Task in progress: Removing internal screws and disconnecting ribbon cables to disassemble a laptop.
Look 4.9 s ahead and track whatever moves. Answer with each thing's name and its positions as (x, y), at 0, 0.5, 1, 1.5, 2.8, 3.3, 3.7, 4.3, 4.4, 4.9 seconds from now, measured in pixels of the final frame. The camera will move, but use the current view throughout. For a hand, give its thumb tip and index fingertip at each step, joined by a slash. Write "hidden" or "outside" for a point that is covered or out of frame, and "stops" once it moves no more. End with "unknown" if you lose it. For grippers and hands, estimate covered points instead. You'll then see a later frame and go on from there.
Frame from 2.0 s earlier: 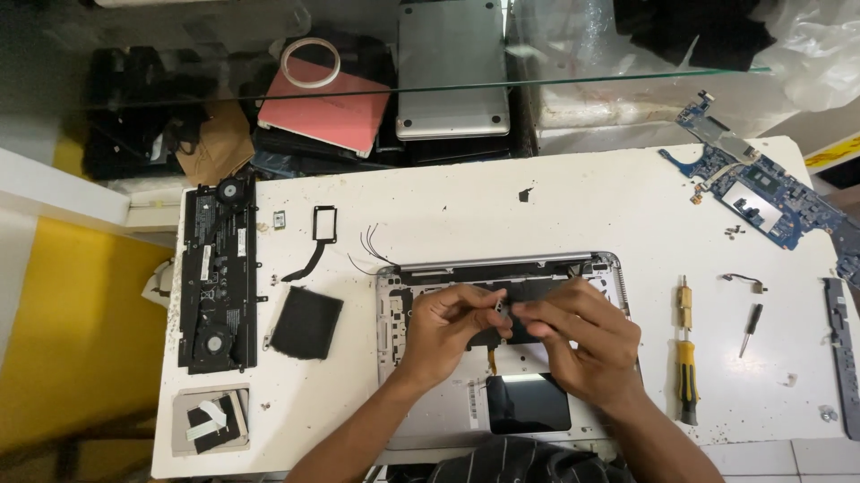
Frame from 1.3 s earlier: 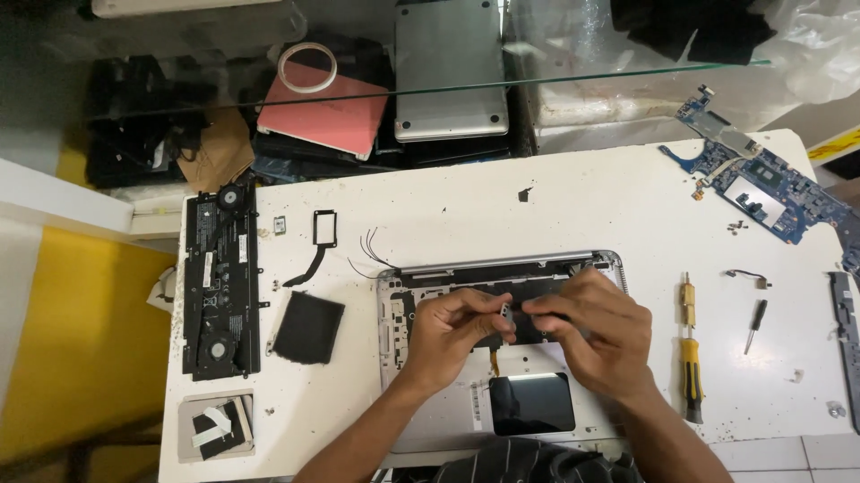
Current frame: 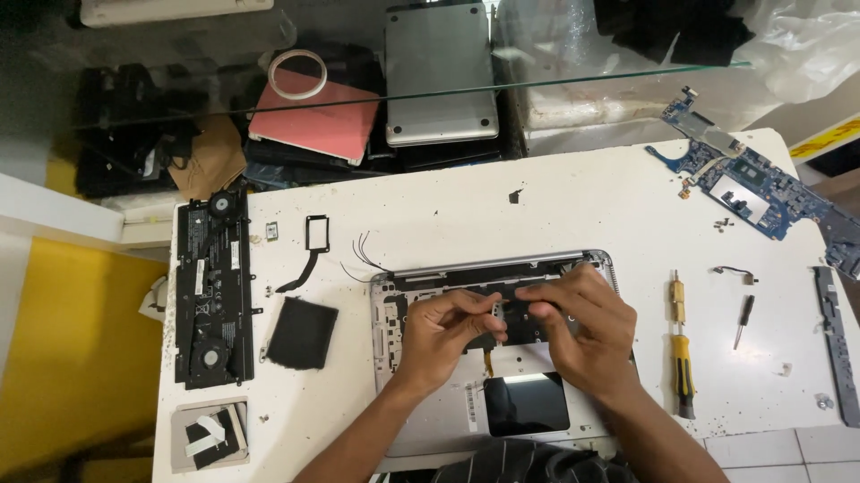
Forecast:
small metal hinge bracket: (497, 310) (498, 311) (499, 314) (501, 309) (507, 276) (506, 279) (502, 278) (507, 284) (509, 285) (517, 291)
left hand: (495, 322)/(495, 312) (498, 321)/(498, 315) (495, 320)/(500, 308) (498, 318)/(503, 303) (511, 284)/(509, 277) (505, 286)/(498, 278) (500, 286)/(489, 280) (510, 293)/(501, 288) (507, 292)/(498, 287) (515, 302)/(509, 290)
right hand: (531, 310)/(523, 294) (529, 311)/(522, 301) (530, 322)/(515, 314) (515, 330)/(504, 319) (516, 270)/(510, 267) (515, 282)/(507, 288) (515, 285)/(506, 290) (521, 274)/(513, 277) (521, 292)/(511, 302) (521, 301)/(516, 309)

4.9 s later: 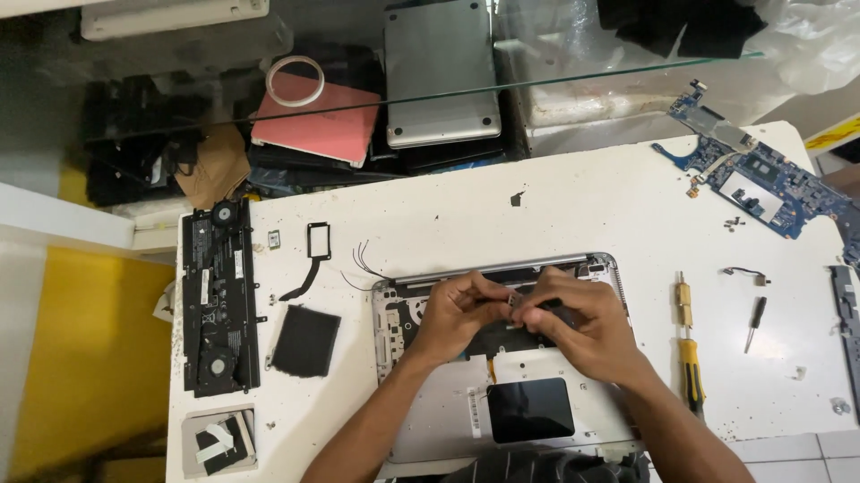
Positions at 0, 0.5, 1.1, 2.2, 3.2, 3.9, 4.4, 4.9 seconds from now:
small metal hinge bracket: (515, 299) (509, 293) (520, 290) (610, 260) (594, 260) (592, 256) (595, 255) (603, 257)
short black tool: hidden hidden (622, 227) (565, 224) stops
left hand: (514, 309)/(509, 296) (513, 306)/(508, 296) (523, 294)/(522, 289) (620, 270)/(614, 262) (589, 273)/(592, 262) (578, 267)/(596, 266) (582, 267)/(599, 262) (580, 275)/(600, 266)
right hand: (517, 312)/(513, 319) (522, 291)/(517, 292) (609, 235)/(612, 254) (642, 265)/(627, 253) (621, 268)/(617, 264) (616, 265)/(614, 259) (619, 261)/(618, 253) (623, 267)/(616, 247)

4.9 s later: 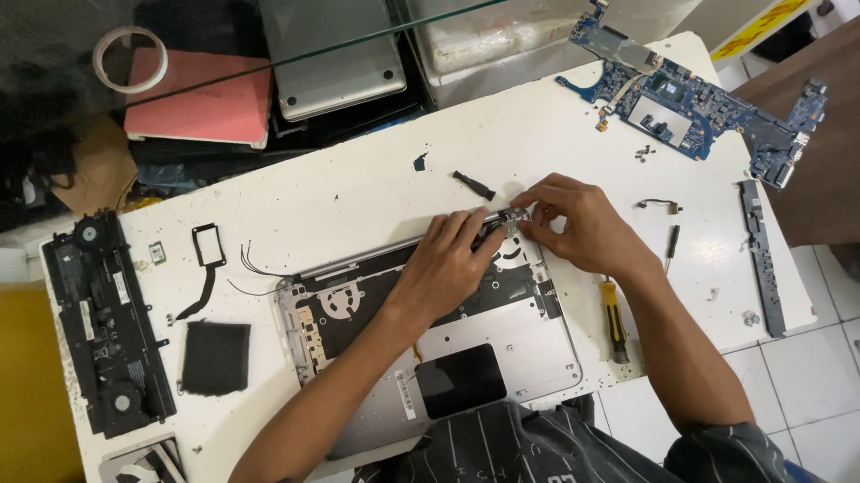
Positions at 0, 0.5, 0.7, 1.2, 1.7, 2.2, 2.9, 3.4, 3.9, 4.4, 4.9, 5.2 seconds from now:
yellow and black screwdriver: (609, 290) (609, 290) (609, 290) (609, 290) (609, 290) (610, 291) (651, 269) (621, 328) (552, 313) (469, 296) (514, 212) (493, 213)
small metal hinge bracket: (516, 215) (495, 250) (492, 251) (490, 251) (487, 252) (487, 252) (487, 252) (487, 252) (487, 252) (487, 252) (487, 252) hidden
left hand: (486, 243)/(505, 230) (462, 277)/(482, 267) (457, 278)/(477, 268) (456, 276)/(475, 271) (443, 285)/(480, 260) (449, 279)/(477, 265) (457, 287)/(484, 260) (490, 297)/(496, 284) (477, 315)/(466, 293) (389, 302)/(389, 298) (371, 304)/(367, 298) (384, 291)/(382, 287)
right hand: (524, 229)/(516, 208) (498, 265)/(491, 242) (490, 267)/(487, 243) (497, 260)/(487, 241) (627, 219)/(599, 204) (590, 324)/(622, 318) (653, 300)/(655, 305) (634, 361)/(644, 345) (579, 338)/(567, 326) (491, 318)/(489, 304) (559, 188)/(527, 193) (512, 198)/(499, 202)

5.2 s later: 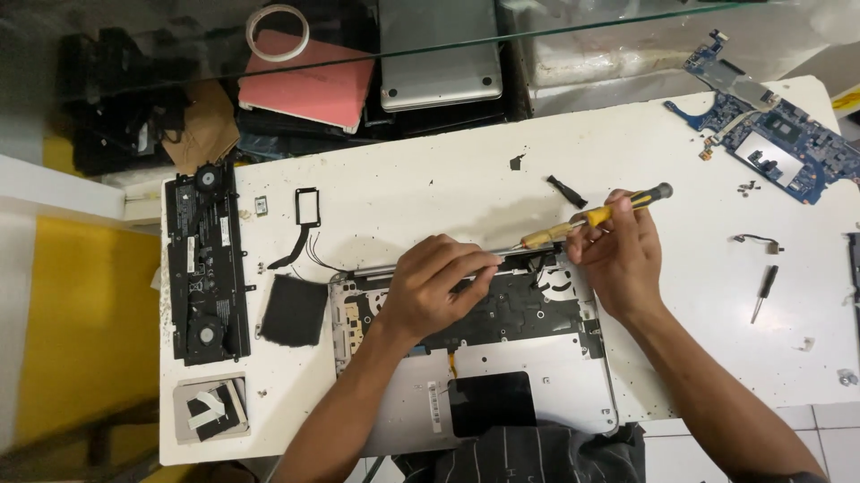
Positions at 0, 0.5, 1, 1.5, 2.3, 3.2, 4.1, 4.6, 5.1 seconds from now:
yellow and black screwdriver: (595, 216) (600, 238) (599, 243) (558, 238) (564, 249) (562, 259) (530, 277) (573, 247) (585, 239)
black square pad: (294, 311) (294, 311) (294, 311) (294, 311) (294, 311) (309, 308) (404, 196) stops
left hand: (498, 264)/(498, 259) (496, 263)/(492, 259) (494, 263)/(493, 255) (458, 240)/(455, 234) (444, 265)/(446, 260) (257, 271)/(256, 269) (363, 156)/(368, 136) (480, 228)/(477, 227) (489, 239)/(489, 235)
right hand: (625, 201)/(607, 204) (639, 231)/(624, 220) (646, 236)/(626, 225) (575, 238)/(585, 228) (579, 246)/(596, 238) (582, 254)/(593, 244) (541, 270)/(549, 264) (588, 237)/(593, 229) (606, 232)/(608, 224)

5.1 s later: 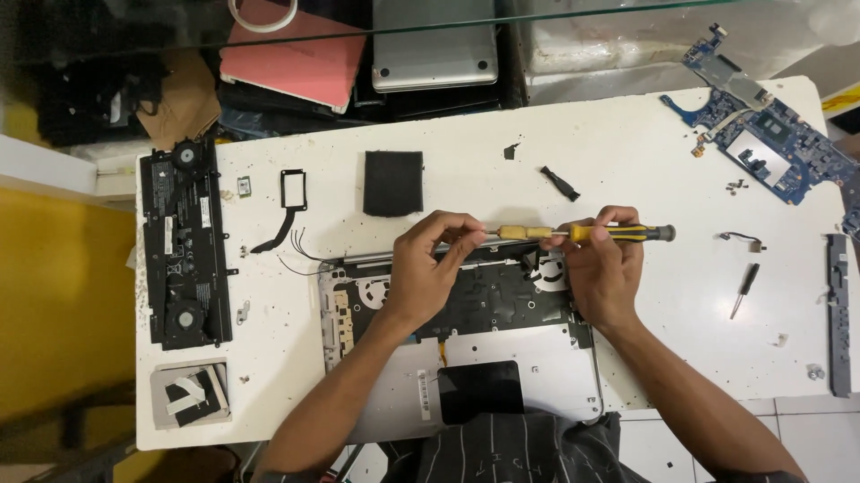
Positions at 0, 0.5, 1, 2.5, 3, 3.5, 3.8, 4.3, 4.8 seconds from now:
yellow and black screwdriver: (579, 233) (581, 236) (581, 236) (680, 225) (620, 231) (614, 233) (612, 236) stops
left hand: (483, 231)/(482, 227) (483, 235)/(480, 229) (481, 237)/(478, 232) (514, 285)/(521, 243) (520, 288)/(523, 258) stops
right hand: (600, 227)/(602, 219) (602, 232)/(603, 220) (601, 237)/(603, 221) (703, 223)/(686, 212) (619, 244)/(617, 224) (608, 241)/(609, 226) (603, 246)/(604, 229) stops

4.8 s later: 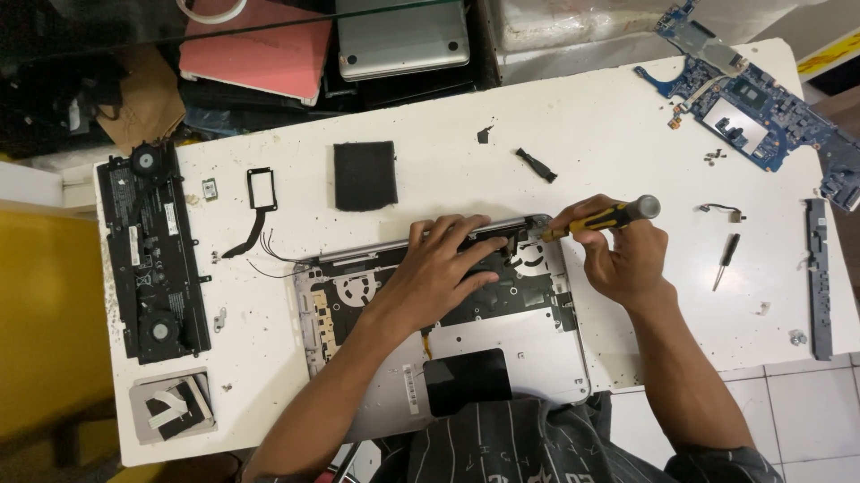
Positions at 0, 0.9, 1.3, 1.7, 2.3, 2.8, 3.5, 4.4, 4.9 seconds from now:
yellow and black screwdriver: (589, 223) (598, 229) (591, 229) (608, 232) (630, 223) (635, 216) (645, 214) (656, 226) (650, 228)
left hand: (495, 277)/(501, 245) (512, 242)/(511, 226) (627, 259)/(630, 211) (646, 264)/(642, 222) (620, 229)/(628, 196) (545, 249)/(542, 229) (542, 234)/(541, 227) stops
right hand: (579, 234)/(580, 212) (566, 229)/(592, 225) (565, 224)/(591, 224) (586, 230)/(588, 236) (603, 229)/(605, 226) (654, 222)/(626, 208) (678, 225)/(641, 204) (684, 228)/(665, 216) (674, 230)/(657, 216)

